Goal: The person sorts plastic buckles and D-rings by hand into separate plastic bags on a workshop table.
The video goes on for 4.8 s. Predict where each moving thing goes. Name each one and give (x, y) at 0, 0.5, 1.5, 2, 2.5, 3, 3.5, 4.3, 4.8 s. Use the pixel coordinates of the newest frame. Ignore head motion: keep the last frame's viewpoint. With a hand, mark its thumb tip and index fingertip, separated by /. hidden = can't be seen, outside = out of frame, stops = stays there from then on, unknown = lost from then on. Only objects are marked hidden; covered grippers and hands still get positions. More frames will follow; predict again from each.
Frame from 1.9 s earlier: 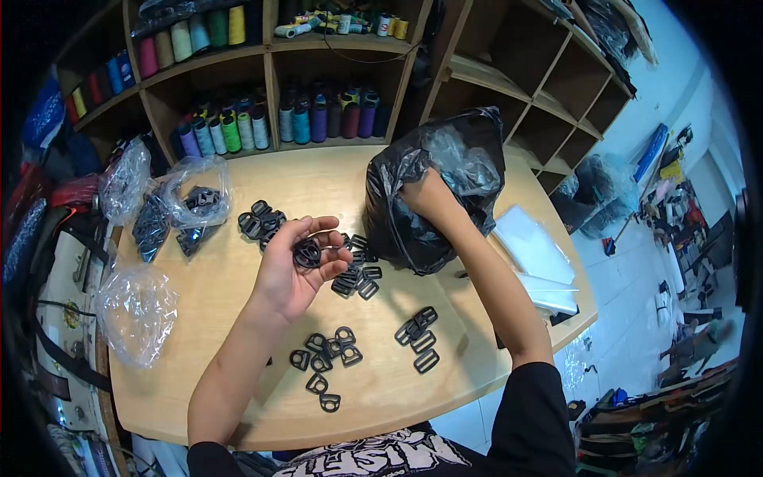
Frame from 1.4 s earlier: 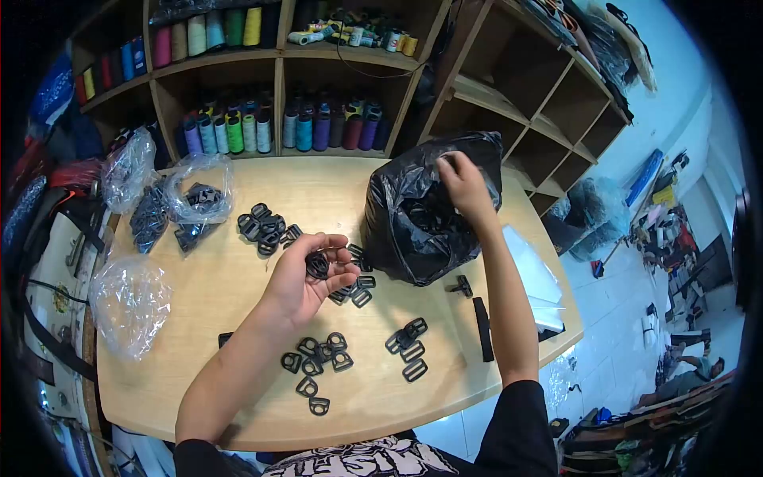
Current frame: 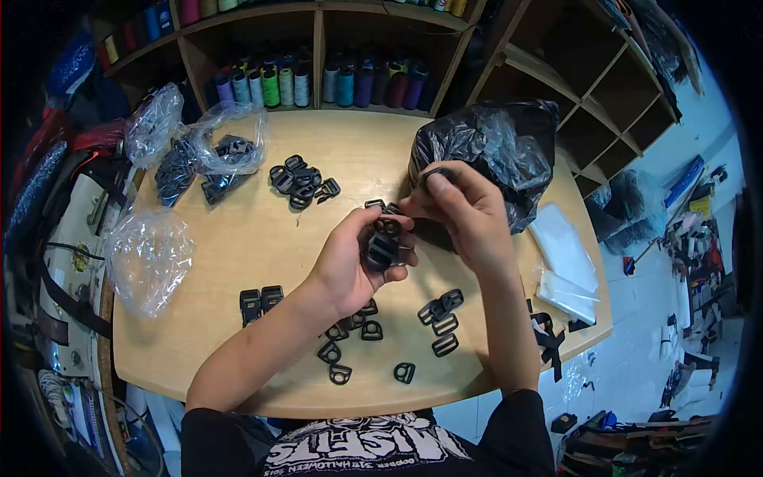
small handful of black D-rings: (381, 246) (314, 284) (356, 272) (321, 301) (286, 288) (340, 289) (373, 307) (344, 318) (345, 316)
black ladder-lock buckle: (380, 249) (312, 290) (287, 273) (270, 256) (261, 241) (237, 237) (264, 237) (283, 247) (294, 164)
left hand: (374, 204)/(406, 217) (334, 248)/(349, 259) (264, 228)/(309, 234) (271, 244)/(278, 220) (257, 231)/(258, 223) (225, 208)/(238, 204) (251, 228)/(265, 211) (283, 248)/(286, 232) (283, 169)/(292, 156)
right hand: (434, 177)/(418, 174) (402, 385)/(407, 366) (356, 249)/(344, 251) (299, 274)/(287, 280) (263, 251)/(260, 266) (333, 264)/(325, 266) (362, 269)/(348, 292) (327, 318)/(330, 296) (335, 316)/(331, 296)

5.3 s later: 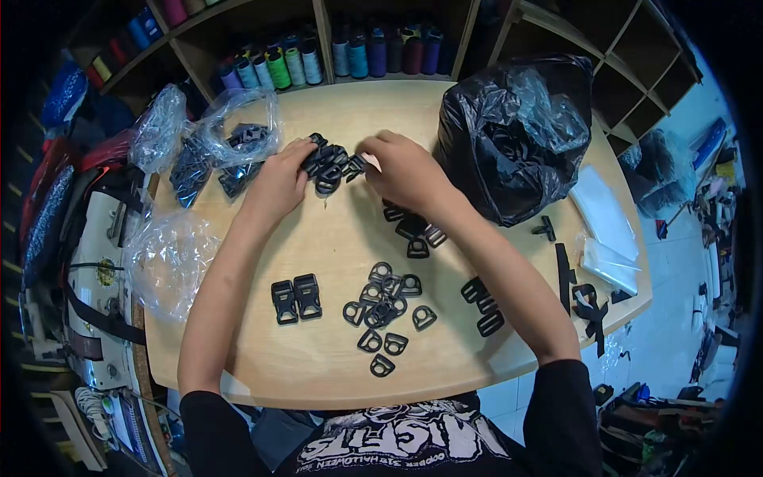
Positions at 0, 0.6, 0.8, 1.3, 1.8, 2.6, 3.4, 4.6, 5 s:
black pronged buckle half: (355, 166) (383, 136) stops
left hand: (300, 168)/(314, 144) (297, 184)/(306, 161) (285, 187)/(293, 162) unknown
right hand: (370, 167)/(367, 154) (380, 144)/(405, 138) (394, 141)/(412, 136) (578, 153)/(572, 142) (525, 147)/(530, 135) (518, 146)/(525, 149) (513, 144)/(522, 145) (576, 112)/(558, 110) (581, 114)/(567, 112)

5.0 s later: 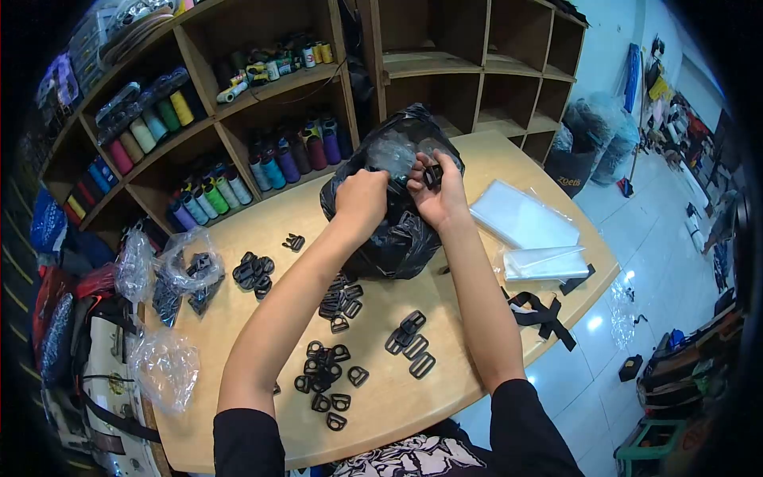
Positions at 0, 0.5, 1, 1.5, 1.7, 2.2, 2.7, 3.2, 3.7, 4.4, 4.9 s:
large handful of mixed black buckles: (432, 175) (417, 172) (404, 180) (413, 185) (419, 177) (417, 172) (413, 173) (414, 174) (440, 162) (430, 164) (422, 168)
round black cord lock: hidden hidden hidden hidden hidden (311, 225) (262, 286) (353, 373) (353, 373) (354, 365) (351, 374)
left hand: (377, 196)/(380, 184) (405, 155)/(407, 144) (421, 174)/(410, 163) (426, 185)/(424, 162) (429, 178)/(426, 155) (307, 184)/(329, 222) (244, 276)/(282, 248) (262, 310)/(280, 290) (394, 379)/(403, 359) (359, 378)/(352, 353) (351, 392)/(347, 362)
right hand: (437, 150)/(421, 157) (447, 150)/(409, 149) (434, 161)/(405, 153) (436, 164)/(410, 155) (443, 165)/(422, 154) (432, 153)/(423, 151) (425, 152)/(411, 149) (414, 152)/(410, 153) (445, 136)/(440, 137) (433, 140)/(424, 140) (422, 142)/(415, 145)

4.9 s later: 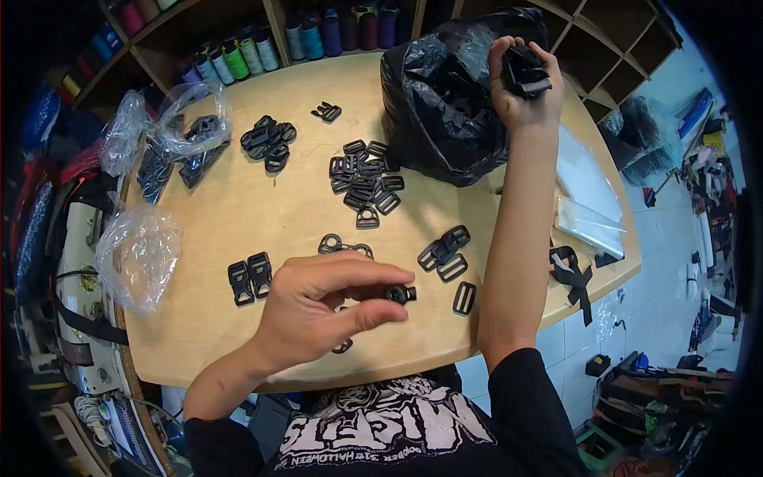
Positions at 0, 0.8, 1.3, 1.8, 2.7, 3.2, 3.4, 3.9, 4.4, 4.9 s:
large handful of mixed black buckles: (525, 72) (514, 72) (506, 63) (330, 114) (200, 233) (207, 235) (197, 227) (201, 226) (190, 233) (178, 232)
round black cord lock: (399, 295) (293, 199) stops
round black cord lock: hidden hidden hidden hidden hidden hidden hidden (221, 249) (216, 238) (296, 174)
left hand: (399, 324)/(401, 277) (287, 200)/(286, 185) (280, 155)/(257, 119) (250, 130)/(297, 133) (183, 219)/(199, 197) (190, 223)/(209, 194) (186, 218)/(199, 187) (176, 222)/(183, 190) (166, 231)/(172, 200) (155, 232)/(161, 204)
right hand: (534, 45)/(526, 44) (524, 45)/(514, 44) (517, 30)/(503, 27) (328, 57)/(318, 68) (179, 240)/(174, 212) (196, 185)/(188, 186) (184, 160)/(176, 178) (198, 143)/(197, 156) (216, 256)/(219, 228) (300, 183)/(290, 170)

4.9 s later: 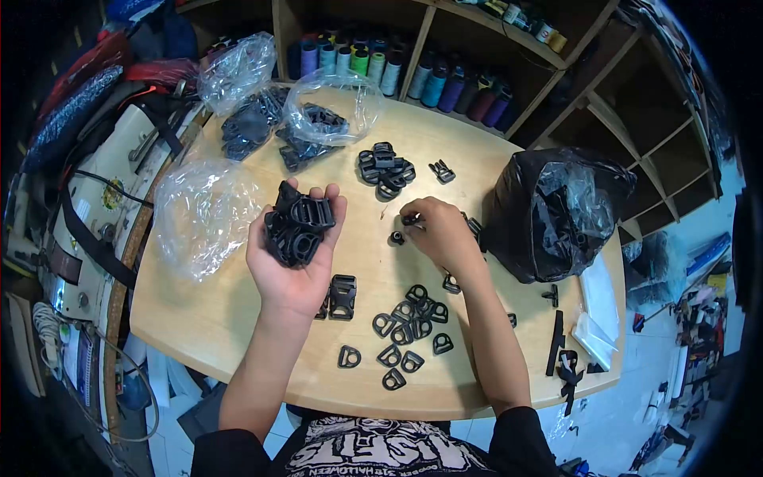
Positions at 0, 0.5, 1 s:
right hand: (413, 230)/(406, 213) (395, 240)/(410, 208) (400, 240)/(395, 227)

